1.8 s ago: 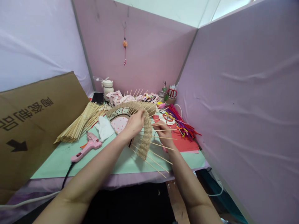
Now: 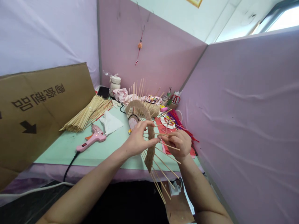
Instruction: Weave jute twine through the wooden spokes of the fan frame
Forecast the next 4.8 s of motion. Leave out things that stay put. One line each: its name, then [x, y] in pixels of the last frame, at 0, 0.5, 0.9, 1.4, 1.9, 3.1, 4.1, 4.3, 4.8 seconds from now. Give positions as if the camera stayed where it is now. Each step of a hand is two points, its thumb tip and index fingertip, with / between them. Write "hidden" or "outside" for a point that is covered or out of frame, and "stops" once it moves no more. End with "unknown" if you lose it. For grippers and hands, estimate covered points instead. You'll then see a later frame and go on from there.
jute twine strand: [159, 136] [166, 138] [169, 135] [154, 122] [156, 121] [155, 123] [163, 119] [163, 120] [162, 117]
left hand: [157, 138]/[154, 127] [151, 139]/[154, 129] [152, 139]/[154, 129] [154, 139]/[155, 129] [152, 134]/[155, 128] [155, 132]/[154, 129] [153, 132]/[153, 129] stops
right hand: [160, 136]/[169, 142] [174, 143]/[173, 143] [183, 138]/[177, 137] [154, 119]/[153, 121] [157, 114]/[157, 117] [153, 114]/[154, 118] [172, 118]/[169, 119] [172, 120]/[170, 119] [167, 107]/[170, 105]

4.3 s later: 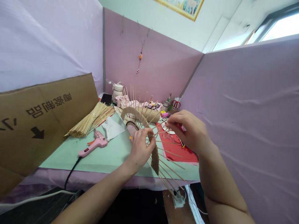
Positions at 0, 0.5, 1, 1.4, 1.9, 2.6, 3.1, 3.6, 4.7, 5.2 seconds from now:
jute twine strand: [161, 126] [161, 123] [151, 126] [151, 128] [156, 123] [153, 118] [154, 116] [153, 109] hidden hidden
left hand: [153, 137]/[153, 134] [153, 137]/[153, 135] [152, 137]/[149, 133] [151, 138]/[150, 129] [152, 137]/[151, 129] [151, 138]/[149, 126] [151, 137]/[151, 128] [152, 138]/[152, 128] [144, 132]/[143, 119] [143, 131]/[143, 121]
right hand: [170, 125]/[168, 125] [164, 113]/[167, 111] [150, 123]/[152, 125] [148, 124]/[148, 126] [158, 119]/[159, 120] [155, 113]/[157, 115] [158, 108]/[160, 111] [156, 100]/[157, 103] unknown

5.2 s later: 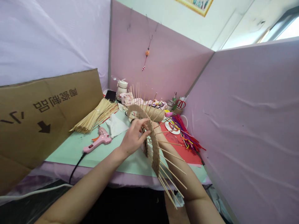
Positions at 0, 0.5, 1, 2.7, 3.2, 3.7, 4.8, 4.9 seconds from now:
jute twine strand: hidden hidden [152, 108] hidden hidden [146, 112] [146, 98] [146, 98]
left hand: [149, 131]/[149, 120] [149, 133]/[151, 122] [150, 132]/[151, 123] [150, 131]/[151, 120] [142, 119]/[140, 111] [141, 113]/[141, 113] stops

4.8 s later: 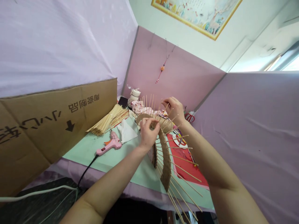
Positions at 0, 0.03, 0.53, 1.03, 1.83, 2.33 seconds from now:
right hand: [163, 102]/[163, 104] [163, 102]/[163, 104] [161, 101]/[162, 103] [160, 96]/[160, 98] [158, 99]/[160, 102] [151, 120]/[151, 123]

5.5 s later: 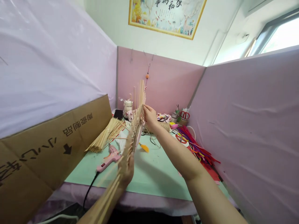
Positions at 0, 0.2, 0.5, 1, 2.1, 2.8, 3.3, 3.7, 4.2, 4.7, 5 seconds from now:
woven fan frame with wooden spokes: [135, 132] [122, 122] [125, 115] [130, 103] [148, 118] [160, 134] [159, 142] [155, 145] [155, 147] stops
jute twine strand: hidden hidden hidden [181, 119] [200, 144] [186, 142] hidden hidden hidden hidden [168, 155]
left hand: [132, 154]/[130, 144] [115, 141]/[115, 134] [112, 132]/[111, 128] [113, 112]/[113, 110] [128, 106]/[131, 104] [145, 120]/[147, 118] unknown

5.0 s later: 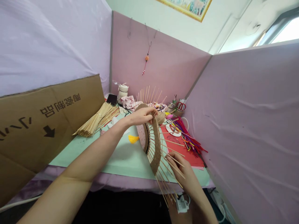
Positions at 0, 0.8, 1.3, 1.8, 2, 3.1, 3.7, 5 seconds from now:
jute twine strand: [162, 143] [167, 153] [171, 144] [179, 107] [179, 120] [161, 130] [170, 131] [163, 141]
left hand: [150, 118]/[157, 117] [153, 117]/[155, 117] [157, 117]/[155, 117] [157, 118]/[154, 117] [156, 118]/[154, 117] [157, 122]/[157, 117] [160, 123]/[157, 117] [161, 124]/[157, 117]
right hand: [167, 157]/[167, 162] [179, 174]/[182, 182] [187, 165]/[191, 172] [199, 103]/[203, 107] [193, 124]/[196, 128] [161, 134]/[158, 133] [179, 134]/[179, 139] [164, 149]/[164, 152]

